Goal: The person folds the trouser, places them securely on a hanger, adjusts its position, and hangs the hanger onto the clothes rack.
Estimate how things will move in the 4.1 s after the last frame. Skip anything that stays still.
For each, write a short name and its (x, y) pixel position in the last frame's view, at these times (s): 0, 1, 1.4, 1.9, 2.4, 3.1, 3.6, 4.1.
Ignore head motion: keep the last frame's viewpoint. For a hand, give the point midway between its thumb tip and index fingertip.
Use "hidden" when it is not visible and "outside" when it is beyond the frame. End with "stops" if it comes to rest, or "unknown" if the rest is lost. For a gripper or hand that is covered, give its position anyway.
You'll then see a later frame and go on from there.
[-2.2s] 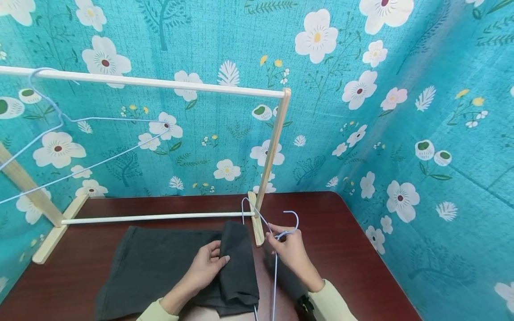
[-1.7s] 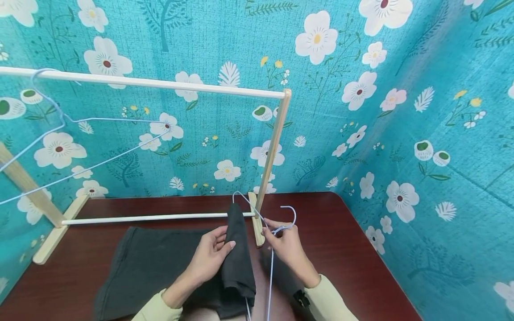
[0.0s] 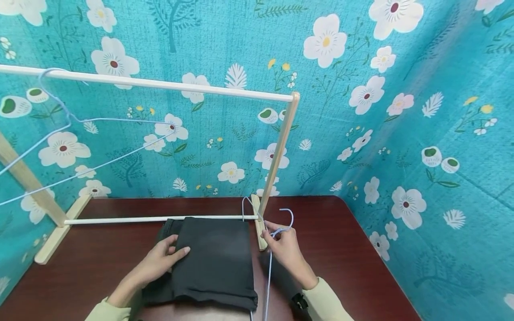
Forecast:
dark gray trousers: (209, 260) (218, 251) (207, 244) (198, 245) (203, 252) (205, 256) stops
light blue wire hanger: (271, 249) (266, 246) (261, 243) (272, 242) (270, 245) stops
left hand: (191, 243) (234, 206) (214, 196) (168, 214) (171, 231) (170, 264) (178, 281) (177, 291)
right hand: (267, 227) (260, 223) (256, 220) (268, 219) (267, 223) stops

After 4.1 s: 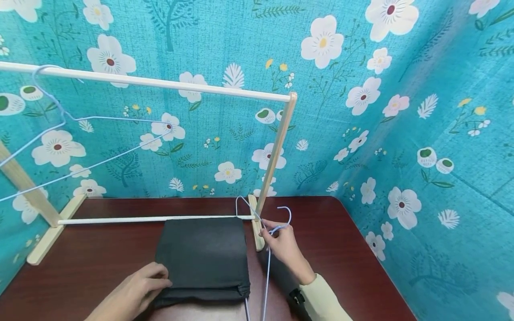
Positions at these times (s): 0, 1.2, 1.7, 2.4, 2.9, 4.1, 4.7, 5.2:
dark gray trousers: (203, 259) (204, 260) (205, 261) (207, 261) (206, 266) (201, 260) (200, 260) (199, 244)
light blue wire hanger: (269, 248) (267, 248) (269, 250) (269, 252) (265, 256) (256, 255) (257, 246) (255, 228)
left hand: (173, 292) (183, 281) (186, 282) (195, 271) (220, 240) (261, 287) (268, 278) (269, 257)
right hand: (265, 225) (262, 228) (265, 231) (266, 246) (263, 253) (252, 247) (253, 233) (249, 209)

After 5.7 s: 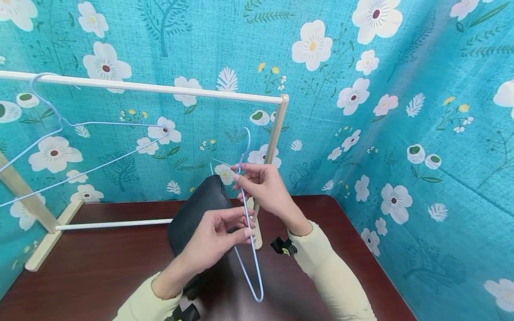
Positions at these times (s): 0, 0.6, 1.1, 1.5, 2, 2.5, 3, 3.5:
dark gray trousers: (196, 218) (217, 213) (229, 201) (224, 200) (223, 204) (223, 208) (222, 209) hidden
light blue wire hanger: (243, 196) (240, 166) (244, 148) (242, 148) (239, 153) (238, 158) (237, 158) hidden
left hand: (260, 224) (252, 189) (253, 166) (251, 165) (249, 168) (249, 174) (247, 176) unknown
right hand: (237, 175) (233, 139) (240, 122) (239, 121) (236, 126) (235, 133) (233, 135) unknown

